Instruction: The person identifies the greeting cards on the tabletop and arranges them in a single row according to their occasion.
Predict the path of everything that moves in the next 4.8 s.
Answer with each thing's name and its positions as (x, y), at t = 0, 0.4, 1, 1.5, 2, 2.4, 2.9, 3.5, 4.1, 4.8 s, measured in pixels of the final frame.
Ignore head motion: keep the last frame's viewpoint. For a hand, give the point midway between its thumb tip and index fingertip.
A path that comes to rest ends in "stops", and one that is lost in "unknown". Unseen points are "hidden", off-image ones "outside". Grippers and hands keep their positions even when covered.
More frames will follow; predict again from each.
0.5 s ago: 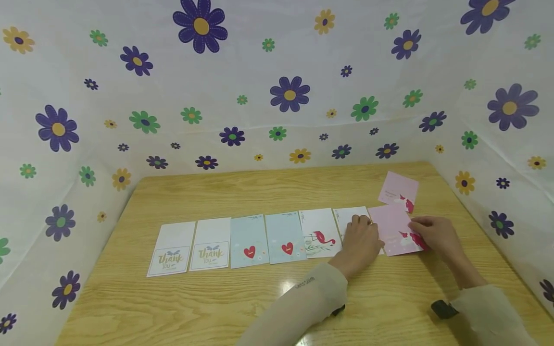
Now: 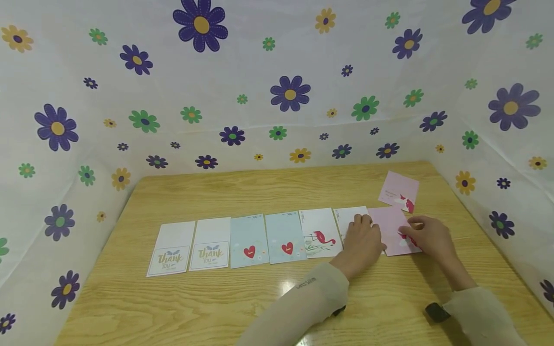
pink unicorn greeting card: (399, 191) (399, 191) (399, 191) (399, 191) (399, 191) (399, 191) (399, 191) (403, 190) (410, 191) (415, 193)
left hand: (378, 238) (380, 240) (380, 241) (381, 240) (380, 241) (380, 242) (379, 235) (380, 232) (384, 228) (383, 223)
right hand: (402, 225) (400, 225) (400, 225) (399, 224) (400, 224) (404, 212) (410, 201) stops

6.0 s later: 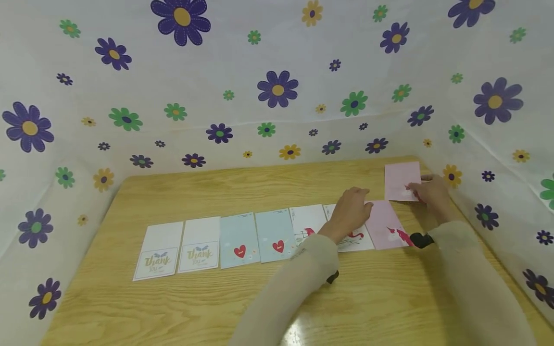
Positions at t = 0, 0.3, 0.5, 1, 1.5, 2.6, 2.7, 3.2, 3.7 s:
pink unicorn greeting card: (403, 182) (397, 180) (391, 178) (393, 194) (404, 204) (420, 212) (421, 213) (421, 219) (419, 222)
left hand: (370, 196) (369, 190) (370, 192) (376, 202) (390, 220) (403, 227) (404, 230) stops

